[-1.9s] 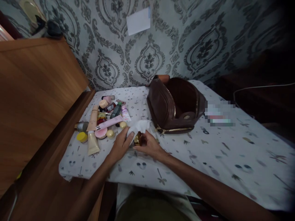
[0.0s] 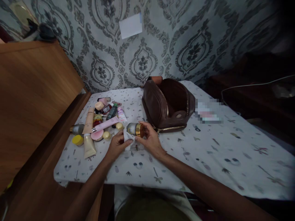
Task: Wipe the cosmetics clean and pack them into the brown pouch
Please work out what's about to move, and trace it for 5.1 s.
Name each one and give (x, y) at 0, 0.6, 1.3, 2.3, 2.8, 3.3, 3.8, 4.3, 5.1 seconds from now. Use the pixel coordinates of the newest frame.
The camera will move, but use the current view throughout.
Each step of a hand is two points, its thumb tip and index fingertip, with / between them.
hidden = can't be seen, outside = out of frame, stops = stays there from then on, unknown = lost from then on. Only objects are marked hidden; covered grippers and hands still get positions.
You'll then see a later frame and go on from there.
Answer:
glass jar with gold lid: (136, 129) (135, 132) (135, 139) (134, 141) (134, 140) (134, 140) (134, 139) (138, 137) (136, 134)
white wipe: (128, 139) (124, 139) (129, 132) (125, 132) (124, 143) (124, 142) (123, 139) (139, 135) (133, 149)
left hand: (133, 140)/(132, 141) (127, 135)/(127, 130) (136, 142)/(135, 129) (133, 144)/(132, 132) (132, 147)/(131, 131) (131, 147)/(130, 130) (131, 145)/(129, 129) (136, 146)/(146, 139) (139, 138)/(133, 128)
right hand: (134, 136)/(138, 122) (132, 139)/(132, 126) (131, 146)/(131, 133) (133, 148)/(132, 135) (132, 147)/(132, 134) (132, 147)/(132, 134) (130, 147)/(132, 133) (135, 144)/(134, 134) (135, 141)/(136, 128)

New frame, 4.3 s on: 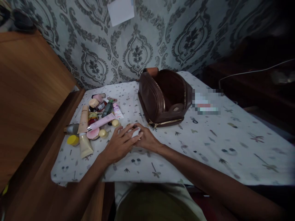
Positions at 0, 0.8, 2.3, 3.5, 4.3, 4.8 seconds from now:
glass jar with gold lid: (135, 134) (133, 130) (133, 131) (185, 76) (168, 81) hidden
white wipe: (136, 132) (129, 145) (125, 143) hidden (126, 132) (126, 132)
brown leather pouch: (165, 98) (165, 98) (165, 98) (165, 98) (166, 103) (156, 106)
left hand: (133, 142)/(143, 135) (136, 135)/(130, 125) (135, 139)/(125, 123) (147, 102)/(142, 109) (172, 63)/(168, 73) (164, 91)/(163, 89)
right hand: (132, 141)/(131, 130) (131, 138)/(132, 125) (134, 139)/(130, 123) (178, 86)/(185, 64) (169, 89)/(170, 76) (165, 110)/(157, 104)

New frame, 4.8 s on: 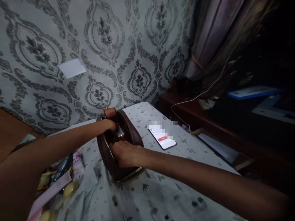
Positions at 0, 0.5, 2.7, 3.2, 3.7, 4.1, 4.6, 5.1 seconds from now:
brown leather pouch: (121, 146) (123, 146) (126, 144) stops
left hand: (125, 128)/(125, 125) (119, 135)/(120, 127) unknown
right hand: (119, 164)/(112, 153) (124, 158)/(115, 152) (114, 136)/(112, 132) unknown

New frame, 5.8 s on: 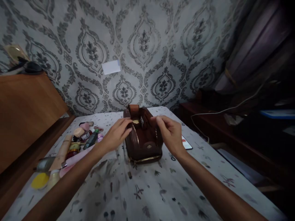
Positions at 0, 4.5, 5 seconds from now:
left hand: (131, 128)/(134, 122) (146, 121)/(145, 119) unknown

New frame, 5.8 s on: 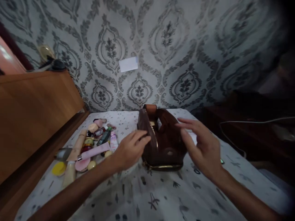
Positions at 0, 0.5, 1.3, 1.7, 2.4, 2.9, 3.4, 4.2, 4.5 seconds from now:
left hand: (144, 142)/(152, 138) (101, 145)/(104, 142) (105, 140)/(104, 137) (105, 141)/(105, 138) unknown
right hand: (180, 129)/(174, 125) (115, 155)/(114, 146) (110, 156)/(109, 152) (109, 157)/(110, 152) (108, 156)/(111, 153) (108, 154)/(111, 153) (110, 153)/(112, 152) stops

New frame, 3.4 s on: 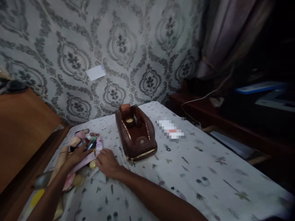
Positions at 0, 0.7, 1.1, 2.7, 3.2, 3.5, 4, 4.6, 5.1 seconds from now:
dark jar with peach lid: (74, 142) (76, 140) (78, 141) (75, 143) (70, 141) (76, 140) (100, 152) (110, 142) (110, 142)
left hand: (92, 148)/(91, 147) (74, 141)/(73, 141) (77, 140)/(75, 138) (74, 147)/(74, 138) (70, 141)/(66, 139) (72, 143)/(69, 138) (95, 162)/(92, 149) (87, 158)/(89, 152) (95, 169)/(101, 162)
right hand: (95, 160)/(98, 159) (97, 159)/(96, 158) (98, 159)/(97, 158) (97, 160)/(97, 159) (97, 160)/(97, 159) (96, 159)/(96, 157) (95, 153)/(96, 149) (110, 137)/(109, 139) (109, 138)/(108, 139)

